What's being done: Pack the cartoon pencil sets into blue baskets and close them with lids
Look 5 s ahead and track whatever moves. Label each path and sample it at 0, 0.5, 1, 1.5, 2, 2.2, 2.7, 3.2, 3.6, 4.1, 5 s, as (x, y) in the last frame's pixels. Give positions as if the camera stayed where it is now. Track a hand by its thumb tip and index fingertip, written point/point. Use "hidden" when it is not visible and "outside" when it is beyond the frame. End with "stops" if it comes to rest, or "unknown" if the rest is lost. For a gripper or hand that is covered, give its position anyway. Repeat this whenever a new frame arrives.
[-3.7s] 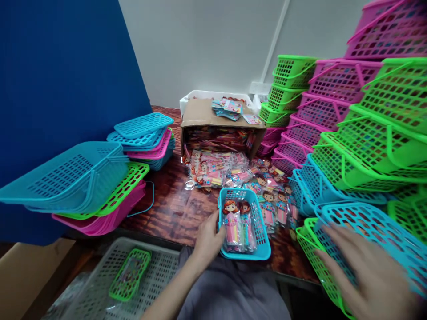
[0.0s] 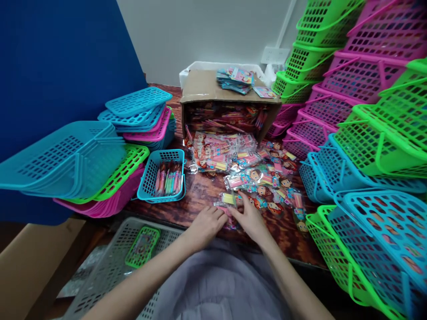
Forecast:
stack of multicolored cartoon pencil sets: (229, 210) (225, 216) (223, 221) (226, 223) (227, 220) (227, 218) (224, 226) (228, 222) (229, 219) (230, 231) (233, 230)
left hand: (222, 224)/(226, 221) (217, 226)/(221, 223) (207, 224)/(214, 200) (209, 223)/(214, 198) (211, 223)/(215, 201) (211, 224)/(216, 200) (210, 225)/(213, 200) (209, 223)/(214, 199) (212, 223)/(219, 200) (218, 223)/(226, 218) (217, 223)/(223, 219)
right hand: (232, 208)/(236, 193) (233, 212)/(226, 207) (228, 221)/(229, 215) (237, 213)/(235, 208) (237, 219)/(229, 207) (237, 222)/(231, 192) (238, 239)/(231, 205) (241, 230)/(234, 209) (243, 228)/(235, 209) (231, 220)/(223, 217) (238, 208)/(235, 205)

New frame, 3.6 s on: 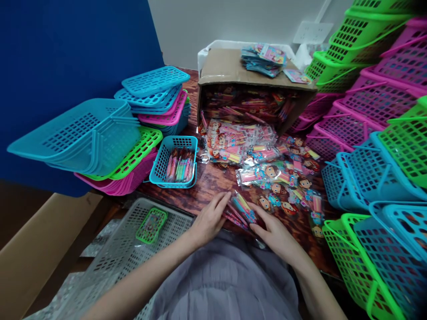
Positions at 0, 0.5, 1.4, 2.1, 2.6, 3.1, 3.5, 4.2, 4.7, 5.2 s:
stack of multicolored cartoon pencil sets: (240, 213) (239, 225) (242, 226) (242, 226) (239, 229) (240, 225) (239, 225) (237, 228) (239, 225) (238, 225)
left hand: (221, 215)/(231, 193) (227, 215)/(236, 211) (225, 215)/(233, 212) (221, 215)/(234, 212) (222, 218)/(231, 216) (217, 217)/(237, 207) (221, 218)/(234, 214) (219, 217)/(232, 212) (217, 216)/(233, 203) (214, 217)/(230, 208)
right hand: (253, 224)/(246, 203) (242, 214)/(233, 210) (249, 202)/(246, 200) (262, 197)/(255, 193) (240, 210)/(233, 204) (271, 179)/(267, 177) (280, 183)/(276, 181) (247, 202)/(241, 198) (243, 211)/(240, 212) (273, 226)/(267, 212)

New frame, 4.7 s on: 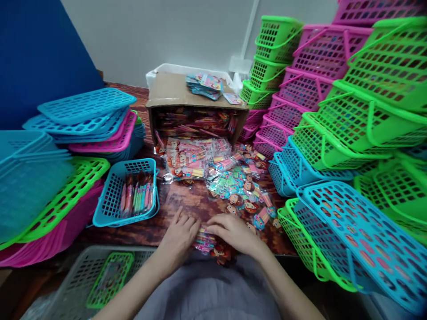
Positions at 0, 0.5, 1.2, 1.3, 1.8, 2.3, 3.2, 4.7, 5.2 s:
stack of multicolored cartoon pencil sets: (211, 243) (210, 242) (212, 244) (210, 242) (213, 247) (212, 243) (216, 248) (222, 242) (218, 247)
left hand: (189, 240)/(202, 220) (185, 243)/(200, 226) (187, 243)/(201, 228) (188, 242)/(201, 229) (194, 240)/(205, 230) (190, 238)/(206, 230) (191, 244)/(210, 233) (199, 243)/(211, 234) (199, 249)/(213, 231)
right hand: (212, 226)/(209, 228) (242, 231)/(235, 219) (247, 219)/(246, 220) (237, 221)/(237, 222) (218, 220)/(210, 192) (229, 194)/(234, 178) (237, 210)/(238, 207) (217, 175)/(224, 178) (235, 197)/(237, 190)

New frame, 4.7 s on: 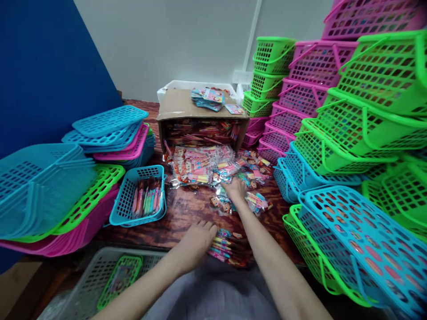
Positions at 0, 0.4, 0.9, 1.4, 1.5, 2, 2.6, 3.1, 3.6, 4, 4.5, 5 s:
stack of multicolored cartoon pencil sets: (225, 246) (221, 250) (220, 248) (220, 258) (222, 256) (201, 232) (199, 240) (206, 245) stops
left hand: (203, 246)/(215, 238) (203, 251)/(217, 235) (205, 254)/(212, 233) (202, 259)/(212, 239) (203, 258)/(212, 239) (177, 244)/(200, 213) (178, 246)/(195, 228) (188, 243)/(202, 230) (183, 244)/(205, 228) (188, 242)/(203, 231) (189, 242)/(204, 229) (190, 244)/(202, 232)
right hand: (222, 181)/(229, 184) (238, 201)/(241, 195) (219, 208)/(216, 202) (215, 231)/(214, 225) (216, 232)/(212, 226) (223, 213)/(226, 208) (261, 214)/(258, 209) (228, 216)/(218, 204) (244, 199)/(245, 203) (260, 204)/(264, 197) (263, 205)/(264, 204) (249, 206)/(243, 192)

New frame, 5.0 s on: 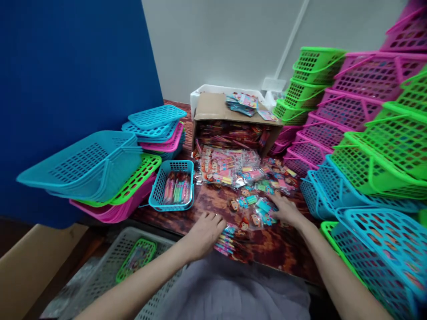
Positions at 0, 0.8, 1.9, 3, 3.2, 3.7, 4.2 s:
small blue plastic basket: (173, 185) (173, 185) (173, 185) (173, 185) (173, 185) (173, 185) (188, 195)
stack of multicolored cartoon pencil sets: (230, 242) (229, 241) (229, 241) (229, 215) (192, 182) (172, 181) (184, 188)
green cartoon pencil set: hidden hidden (252, 195) (264, 224) (272, 225) stops
left hand: (213, 237)/(225, 227) (211, 237)/(226, 227) (211, 237)/(226, 227) (223, 235)/(224, 209) (197, 200)/(199, 188) (172, 177)/(176, 178) (189, 189)/(191, 186)
right hand: (271, 212)/(264, 197) (278, 222)/(272, 211) (259, 198)/(256, 201) (249, 191)/(239, 196) (222, 188)/(214, 186) (186, 178)/(185, 177) unknown

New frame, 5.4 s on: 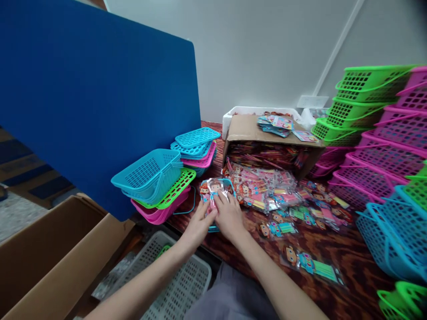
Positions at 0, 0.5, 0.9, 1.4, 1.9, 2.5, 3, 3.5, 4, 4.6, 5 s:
stack of multicolored cartoon pencil sets: (216, 196) (219, 200) (220, 203) (221, 203) (220, 203) (212, 203) (210, 197) stops
bunch of pink cartoon pencil sets: hidden hidden hidden (256, 197) (256, 197) (260, 196) (249, 211) (259, 233) (250, 233) (251, 235) (254, 239)
left hand: (216, 208)/(215, 199) (215, 210)/(214, 210) (217, 204)/(220, 194) (221, 204)/(220, 199) (228, 203)/(229, 194) (219, 202)/(222, 194) (232, 207)/(235, 193) (255, 240)/(263, 227) (249, 253)/(248, 236) (244, 250)/(249, 249) (241, 251)/(245, 250)
right hand: (215, 207)/(214, 196) (227, 206)/(226, 198) (229, 208)/(227, 202) (228, 213)/(227, 207) (253, 220)/(246, 211) (268, 207)/(263, 192) (257, 218)/(251, 204) (267, 239)/(264, 217) (258, 254)/(261, 242) (261, 231)/(257, 228) (268, 233)/(263, 225)

